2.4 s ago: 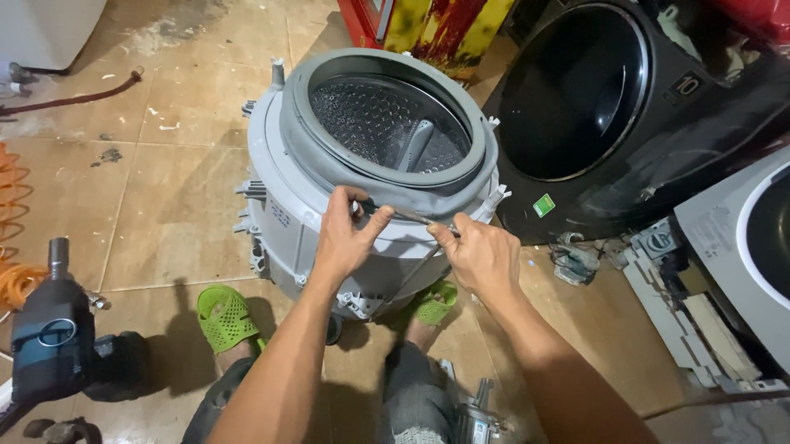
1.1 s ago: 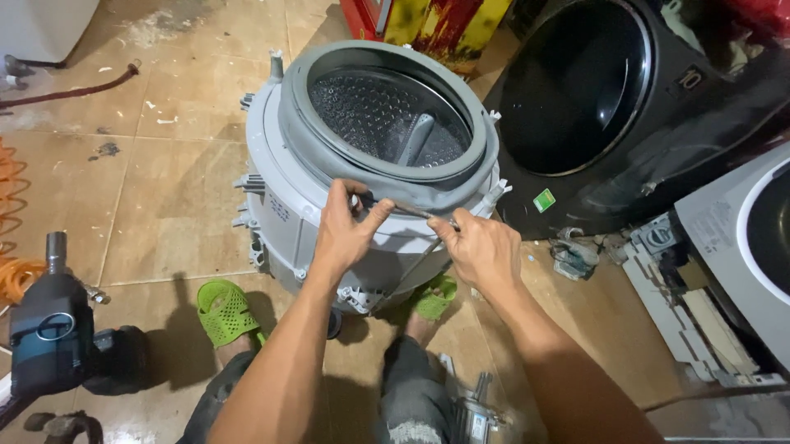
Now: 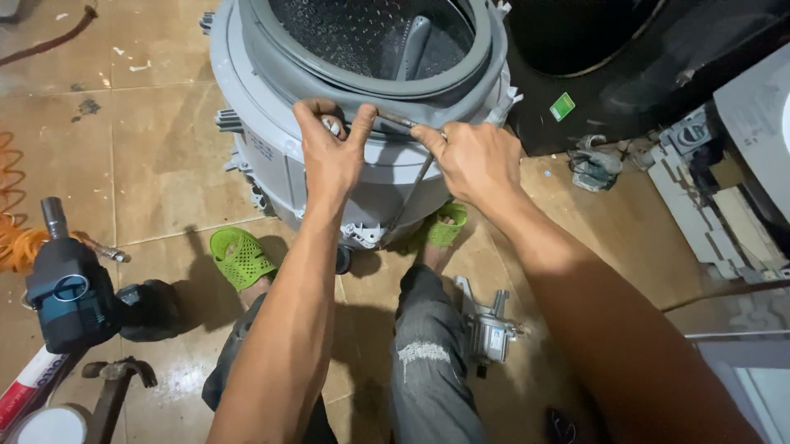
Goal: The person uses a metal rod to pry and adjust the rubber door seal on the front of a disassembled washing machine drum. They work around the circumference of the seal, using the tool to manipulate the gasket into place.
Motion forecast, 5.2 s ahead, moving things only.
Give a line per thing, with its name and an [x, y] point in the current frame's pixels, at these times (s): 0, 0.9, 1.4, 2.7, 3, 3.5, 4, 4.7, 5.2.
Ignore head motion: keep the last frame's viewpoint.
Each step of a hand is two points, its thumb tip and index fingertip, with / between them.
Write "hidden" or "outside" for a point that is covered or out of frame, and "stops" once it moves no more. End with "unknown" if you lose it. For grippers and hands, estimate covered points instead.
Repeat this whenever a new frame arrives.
grey washing machine drum assembly with rubber seal: [360, 99] [352, 85] [351, 94] [356, 105] [354, 106] [353, 105] stops
metal T-handle rod wrench: [417, 131] [376, 128] [317, 74] [445, 138] [442, 133] [417, 124] [431, 128] [440, 134] [441, 133]
left hand: [370, 106]/[330, 108] [351, 170]/[319, 151] [331, 165]/[300, 149] [326, 171]/[297, 151] [327, 171]/[297, 152] [328, 172]/[296, 153] stops
right hand: [415, 126]/[451, 162] [368, 118]/[407, 153] [318, 58]/[354, 97] [458, 140]/[469, 175] [451, 135]/[463, 169] [425, 122]/[446, 152] [438, 130]/[453, 159] [452, 137]/[467, 154] [450, 132]/[464, 158]

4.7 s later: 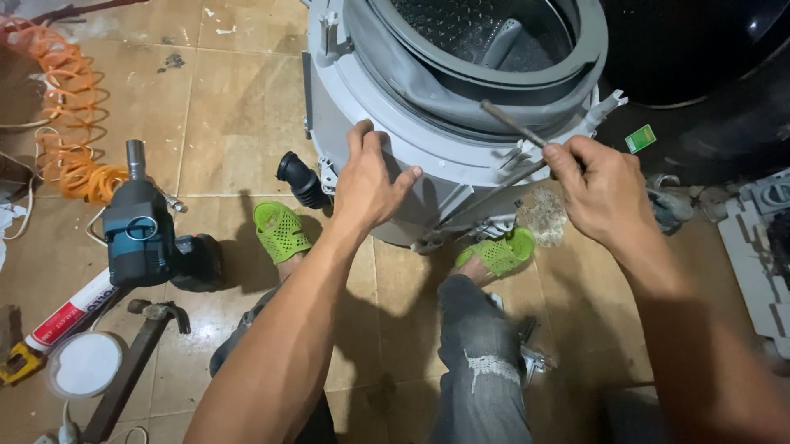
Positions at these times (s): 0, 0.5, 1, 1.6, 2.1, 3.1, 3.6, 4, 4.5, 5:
grey washing machine drum assembly with rubber seal: [449, 97] [448, 96] [449, 95] [456, 84] [462, 93] [468, 87] [467, 86] [466, 87] [466, 83] [472, 92]
metal T-handle rod wrench: [538, 146] [539, 145] [539, 141] [524, 137] [554, 136] [521, 161] [495, 161] [487, 160] [486, 162] [486, 153]
left hand: [414, 170]/[380, 139] [415, 168]/[382, 141] [417, 168]/[382, 141] [421, 171]/[385, 142] [425, 170]/[389, 142] [430, 169]/[397, 141] [486, 169]/[463, 146] [489, 183]/[457, 161] [468, 151]/[467, 165] [492, 144]/[462, 172]
right hand: [552, 151]/[562, 171] [550, 146]/[556, 175] [549, 137]/[555, 168] [535, 138]/[541, 162] [562, 134]/[565, 171] [527, 148]/[558, 176] [500, 161]/[536, 165] [489, 165]/[531, 161] [487, 165]/[524, 158] [483, 155]/[520, 162]

